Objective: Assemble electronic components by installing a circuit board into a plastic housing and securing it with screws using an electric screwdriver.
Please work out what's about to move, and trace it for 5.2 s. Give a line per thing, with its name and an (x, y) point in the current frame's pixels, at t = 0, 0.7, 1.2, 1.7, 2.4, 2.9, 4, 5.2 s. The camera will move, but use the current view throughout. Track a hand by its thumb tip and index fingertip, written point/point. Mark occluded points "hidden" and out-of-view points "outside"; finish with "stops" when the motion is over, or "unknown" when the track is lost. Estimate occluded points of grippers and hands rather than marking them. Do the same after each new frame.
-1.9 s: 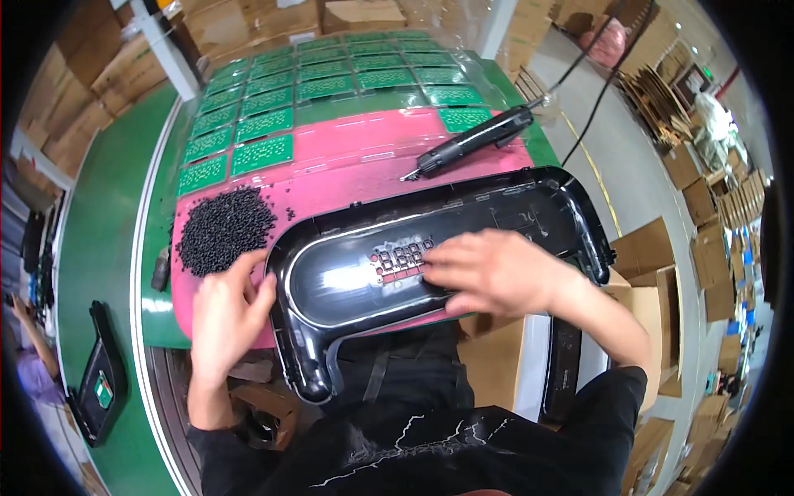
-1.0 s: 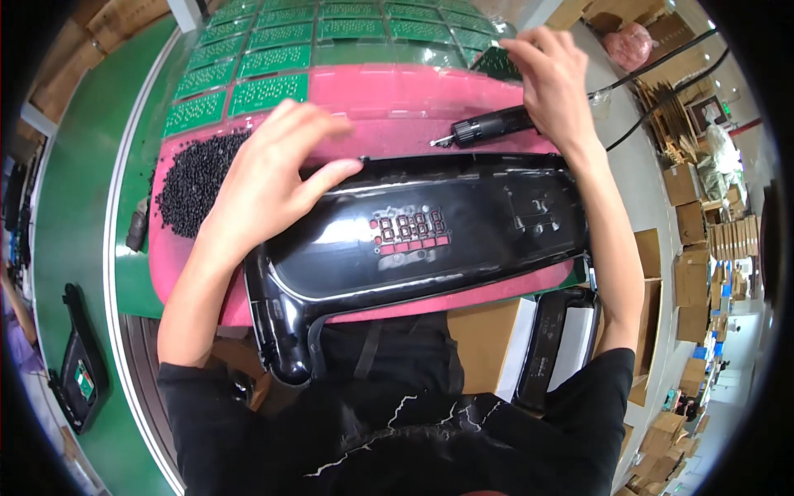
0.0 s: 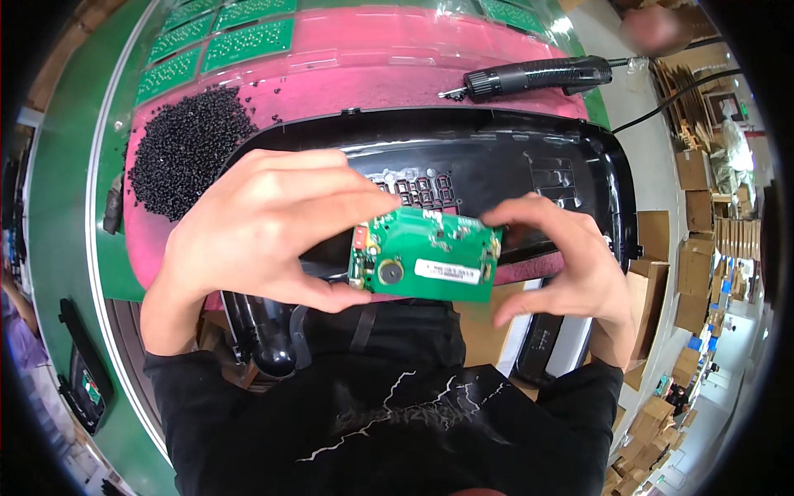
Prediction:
green circuit board: (426, 255) (405, 192) (393, 187) (323, 173) stops
black electric screwdriver: (536, 78) (536, 78) (536, 78) (536, 78) (524, 6) (492, 125) (434, 149) (425, 67)
small bunch of black screws: hidden hidden hidden hidden hidden (311, 164) (282, 148) (313, 141)
left hand: (348, 280)/(393, 200) (336, 238)/(358, 162) (335, 233)/(357, 159) (257, 94)/(258, 67) (247, 97)/(247, 82) (310, 164)/(319, 149) (294, 163)/(296, 127) (272, 174)/(277, 156)
right hand: (495, 294)/(495, 227) (470, 224)/(464, 162) (467, 219)/(459, 157) (592, 97)/(596, 58) outside (762, 190)/outside (698, 324)/(681, 81) (542, 30)/outside

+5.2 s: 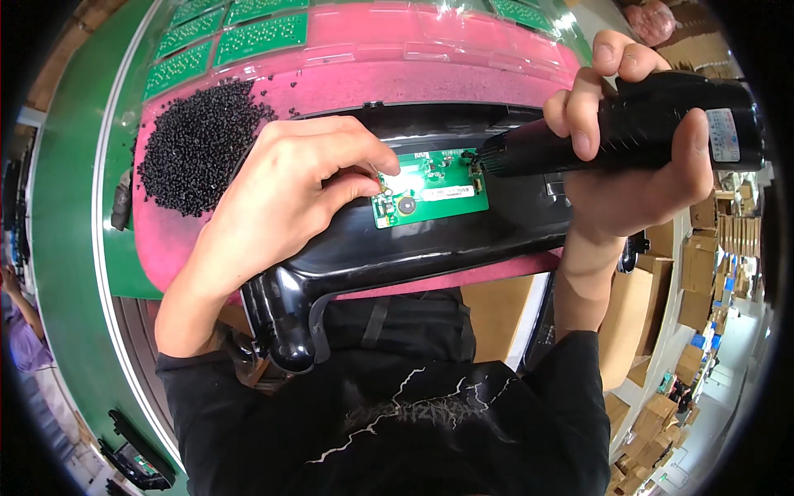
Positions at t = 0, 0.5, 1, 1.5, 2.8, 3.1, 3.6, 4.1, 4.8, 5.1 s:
black electric screwdriver: (620, 130) (605, 124) (583, 110) (608, 214) (613, 236) (607, 205) (607, 150) (627, 194) (622, 211) (613, 186)
small bunch of black screws: (474, 162) (456, 160) (458, 174) (459, 189) (485, 218) (473, 183) (477, 184) (479, 184) (484, 191) (474, 187)
left hand: (367, 186)/(380, 165) (381, 196)/(392, 178) (369, 190)/(372, 172) (434, 213)/(452, 132) (445, 228)/(469, 183) (428, 144)/(431, 143) (429, 125)/(415, 120) (447, 204)/(442, 182) (450, 206)/(438, 189) (421, 177)/(410, 175)
right hand: (713, 155)/(629, 57) (705, 176)/(596, 71) (704, 183)/(571, 64) (745, 316)/(742, 247) (725, 349)/(732, 300) (718, 364)/(747, 212) (725, 266)/(636, 101) (759, 315)/(754, 208) (733, 354)/(744, 260) (739, 320)/(731, 187)

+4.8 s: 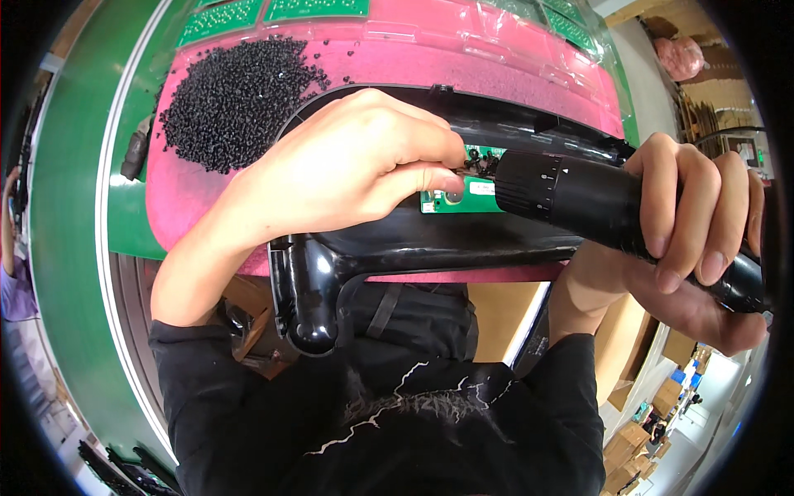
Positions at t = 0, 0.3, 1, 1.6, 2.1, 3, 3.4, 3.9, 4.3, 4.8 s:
black electric screwdriver: (620, 213) (612, 183) (572, 101) (612, 177) (611, 207) (591, 209) (584, 211) (611, 231) (614, 228) (658, 222)
small bunch of black screws: (481, 162) (471, 156) (469, 165) (467, 172) hidden hidden hidden (465, 198) hidden hidden
left hand: (451, 184)/(442, 167) (428, 157)/(419, 154) (424, 131)/(417, 126) (445, 165)/(440, 146) (441, 174)/(443, 159) (437, 155)/(417, 147) (435, 159)/(414, 145) (444, 197)/(444, 173) (441, 197)/(436, 165) (442, 197)/(397, 82)
right hand: (726, 363)/(741, 260) (734, 323)/(722, 170) unknown

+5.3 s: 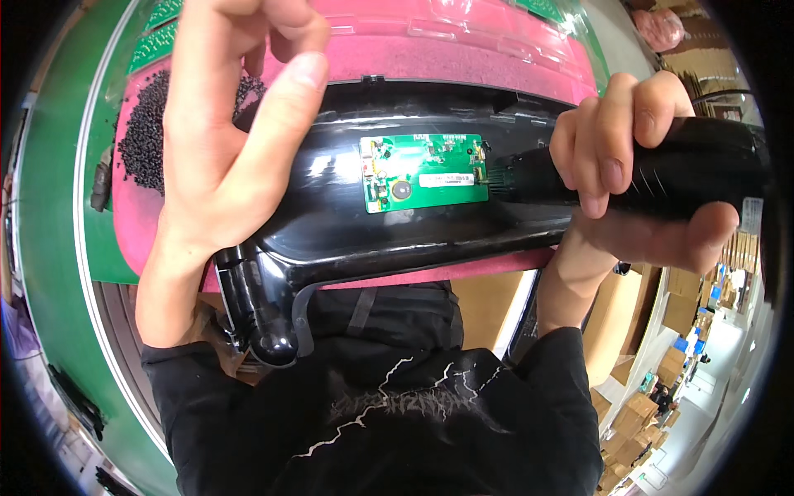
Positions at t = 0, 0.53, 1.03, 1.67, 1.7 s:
black plastic housing: (416, 188) (416, 188) (416, 188) (431, 235) (432, 234)
green circuit board: (424, 172) (424, 172) (424, 172) (436, 220) (437, 219)
black electric screwdriver: (627, 171) (621, 175) (640, 188) (588, 80) (584, 77)
left hand: (299, 69)/(299, 9) (327, 100)/(334, 68) (346, 124)/(357, 68) (354, 171)/(353, 139) (349, 168)/(347, 140)
right hand: (727, 302)/(657, 131) (727, 282)/(659, 135) (704, 321)/(636, 160) (659, 99)/(635, 83) (657, 109)/(635, 89)

